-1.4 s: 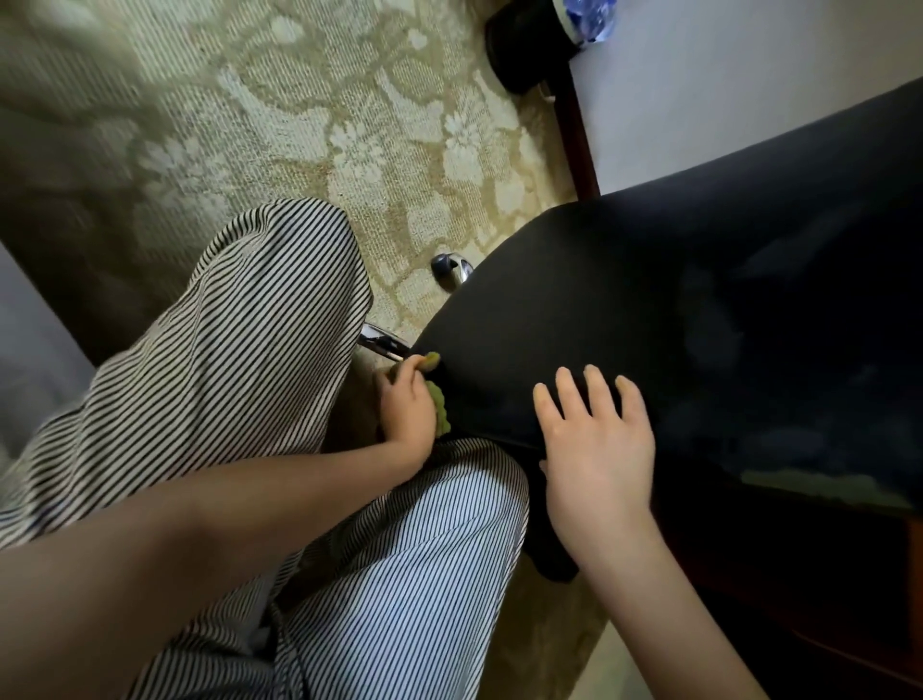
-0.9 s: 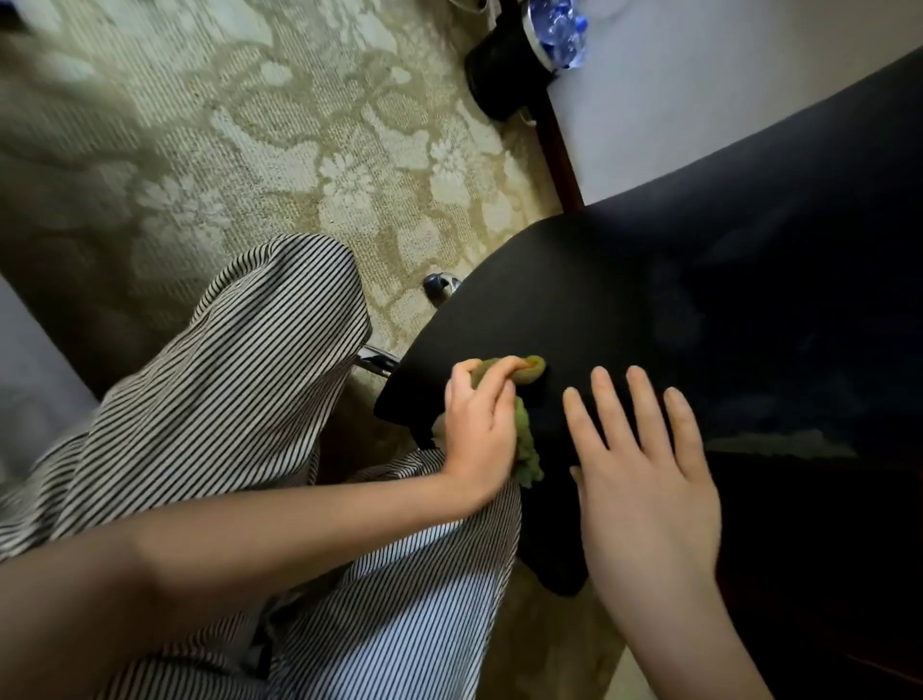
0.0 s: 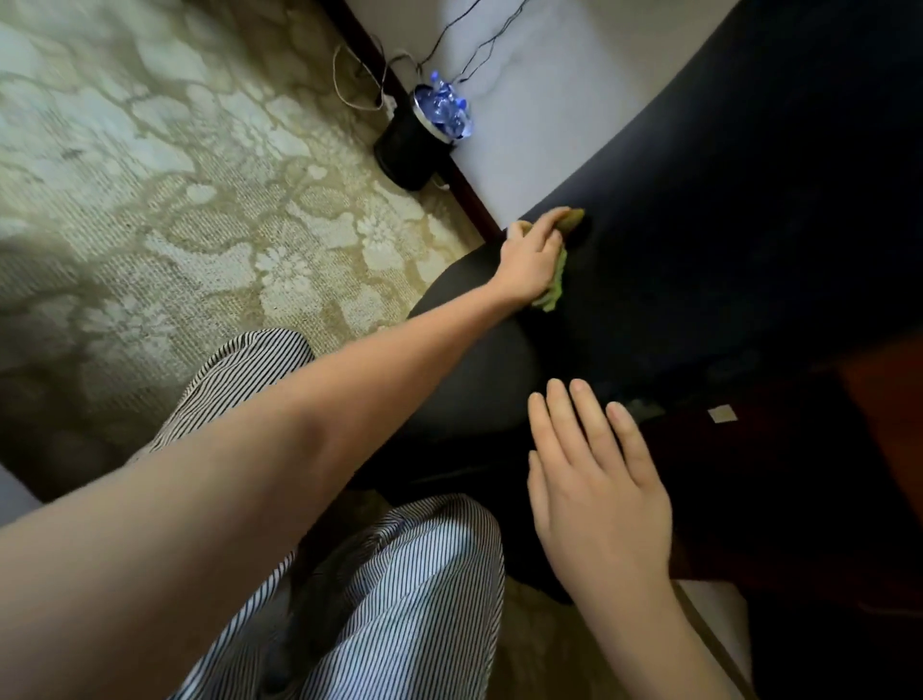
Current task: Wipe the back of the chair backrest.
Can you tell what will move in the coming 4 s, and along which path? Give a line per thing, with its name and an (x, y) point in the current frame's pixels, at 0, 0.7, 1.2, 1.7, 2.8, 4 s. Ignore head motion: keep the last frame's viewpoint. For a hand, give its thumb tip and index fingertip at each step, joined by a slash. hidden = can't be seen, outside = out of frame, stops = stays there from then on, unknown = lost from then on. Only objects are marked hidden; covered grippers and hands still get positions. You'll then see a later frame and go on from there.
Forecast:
olive green cloth: (551, 260) (679, 537) outside (798, 548) (725, 492) outside
black swivel office chair: (635, 289) (635, 289) (635, 289) (635, 289) (635, 289) (574, 396)
left hand: (555, 236)/(567, 220) (691, 565)/(733, 556) outside (777, 558)/(849, 630) (761, 515)/(789, 502) outside
right hand: (544, 451)/(553, 398) (656, 631)/(630, 575) (852, 693)/outside outside (767, 610)/(824, 560) outside

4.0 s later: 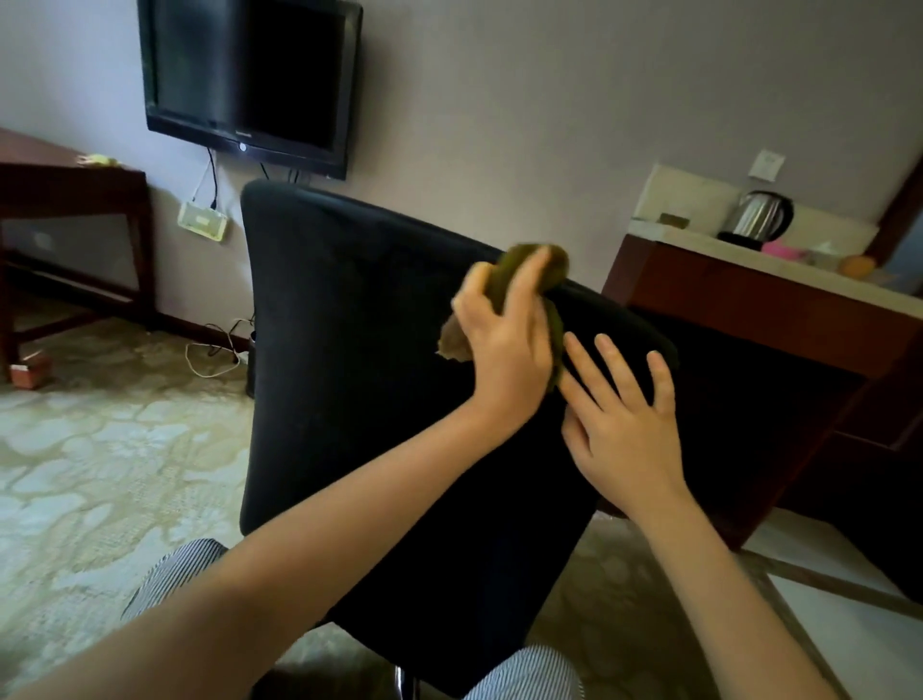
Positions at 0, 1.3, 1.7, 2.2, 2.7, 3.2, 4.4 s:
olive green cloth: (519, 303) (422, 275) (362, 282) (309, 308) (271, 350) (311, 428) (378, 490)
black swivel office chair: (433, 440) (401, 468) (373, 483) (348, 479) (346, 468) (354, 454) (408, 423)
left hand: (535, 292)/(531, 248) (445, 258)/(467, 225) (367, 256)/(396, 238) (327, 313)/(358, 287) (297, 365)/(337, 342) (342, 443)/(373, 402) (408, 468)/(395, 477)
right hand: (569, 400)/(559, 354) (506, 359)/(509, 285) (372, 359)/(406, 288) (327, 398)/(358, 319) (354, 435)/(359, 368) (374, 444)/(372, 407) (377, 470)/(404, 457)

